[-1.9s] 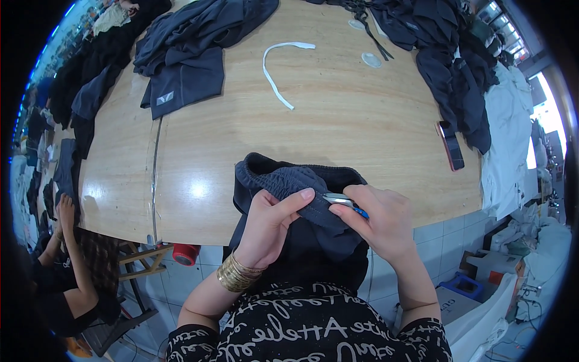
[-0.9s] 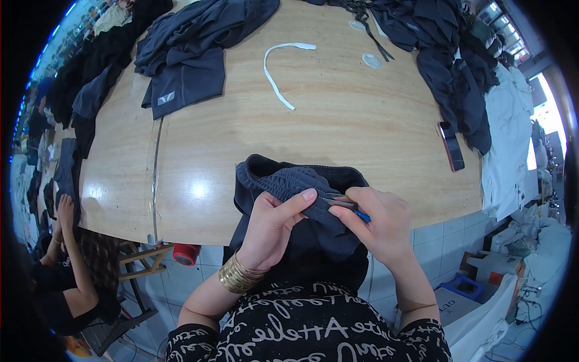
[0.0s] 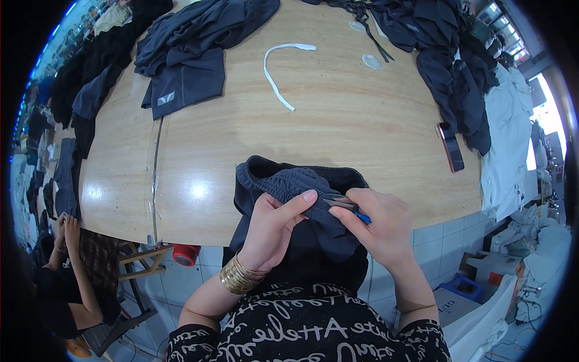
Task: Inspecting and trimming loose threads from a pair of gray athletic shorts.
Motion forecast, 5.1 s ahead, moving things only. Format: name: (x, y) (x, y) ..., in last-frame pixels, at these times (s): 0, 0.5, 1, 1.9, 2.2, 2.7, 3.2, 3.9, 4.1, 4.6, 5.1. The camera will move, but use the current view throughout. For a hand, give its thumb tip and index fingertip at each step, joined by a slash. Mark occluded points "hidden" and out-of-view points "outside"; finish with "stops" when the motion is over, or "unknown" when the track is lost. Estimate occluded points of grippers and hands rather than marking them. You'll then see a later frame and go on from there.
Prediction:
gray athletic shorts: (308, 214) (314, 219) (327, 224) (310, 219) (310, 215) (308, 220) (308, 221) (308, 225) (308, 225) (308, 225) (315, 221)
blue-handled thread snips: (349, 207) (348, 219) (338, 203) (354, 214) (352, 239) (352, 207) (346, 206) (355, 216) (359, 217) (357, 214) (423, 183)
left hand: (310, 192)/(317, 191) (314, 195)/(318, 186) (297, 191)/(300, 180) (300, 192)/(315, 186) (304, 197)/(313, 187) (312, 201)/(319, 194) (313, 201)/(321, 196) (318, 210)/(318, 202) (316, 211)/(313, 209) (318, 211)/(319, 217) (314, 210)/(314, 215)
right hand: (334, 210)/(349, 200) (330, 212)/(340, 197) (329, 207)/(338, 189) (327, 210)/(343, 191) (331, 242)/(340, 227) (341, 214)/(354, 196) (334, 214)/(349, 200) (334, 213)/(341, 200) (335, 208)/(341, 200) (340, 197)/(342, 184) (386, 174)/(391, 173)

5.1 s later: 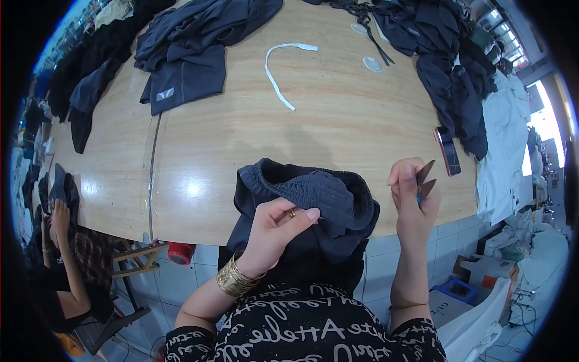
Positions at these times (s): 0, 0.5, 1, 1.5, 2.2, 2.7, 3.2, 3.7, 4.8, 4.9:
gray athletic shorts: (315, 222) (312, 222) (317, 225) (314, 237) (311, 238) (310, 242) (313, 240) (315, 237) stops
blue-handled thread snips: (422, 186) (384, 217) (374, 199) (372, 205) (349, 195) (346, 208) (341, 212) (351, 196) (371, 209) (372, 209)
left hand: (314, 211)/(313, 215) (309, 209)/(309, 208) (304, 180)/(307, 158) (325, 226)/(319, 212) (325, 236)/(317, 219) (322, 230)/(315, 212) (323, 239)/(318, 215) (323, 234)/(307, 210) (307, 214)/(305, 220) (309, 213)/(305, 220)
right hand: (386, 176)/(391, 175) (352, 203)/(356, 187) (343, 205)/(344, 200) (338, 214)/(340, 208) (327, 218)/(331, 216) (330, 218)/(337, 206) (323, 222)/(334, 216) (322, 210)/(323, 219) (342, 233)/(345, 220) (342, 233)/(347, 220)

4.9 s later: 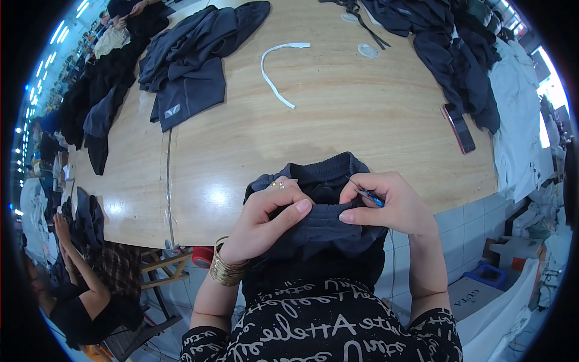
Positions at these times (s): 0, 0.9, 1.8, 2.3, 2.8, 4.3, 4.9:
gray athletic shorts: (317, 224) (304, 211) (301, 214) (295, 204) (283, 210) (306, 231) (310, 229)
blue-handled thread snips: (369, 195) (396, 140) (403, 146) stops
white flexible strip: (262, 70) (262, 70) (262, 70) (262, 70) (251, 89) hidden (341, 190)
left hand: (308, 205)/(307, 212) (254, 184)/(255, 188) (314, 207)/(286, 159) (269, 168)/(278, 167) (258, 177)/(261, 173) (337, 175)/(339, 163) (329, 175)/(332, 170)
right hand: (343, 222)/(349, 209) (396, 149)/(400, 129) (296, 197)/(300, 186) (276, 72)/(280, 68) (255, 97)/(259, 98) (332, 204)/(333, 199) (337, 189)/(340, 180)

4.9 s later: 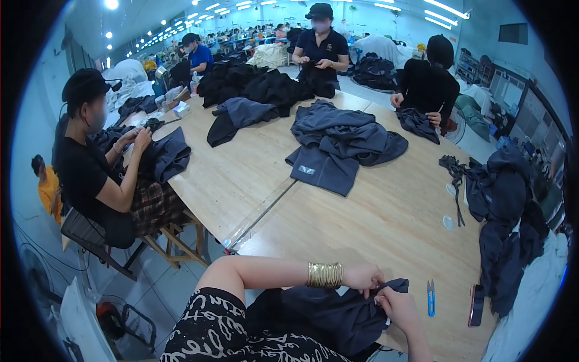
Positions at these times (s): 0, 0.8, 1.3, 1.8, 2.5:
gray athletic shorts: (337, 315) (353, 320) (349, 321) (352, 319) (350, 314)
white flexible strip: (379, 301) (376, 305) (368, 285) stops
left hand: (376, 289)/(378, 288) (373, 304)/(373, 308) (370, 290)/(372, 298) stops
right hand: (376, 300)/(382, 296) (377, 294)/(374, 301) (385, 291)/(376, 290) (381, 292)/(378, 290) (379, 293)/(377, 291)

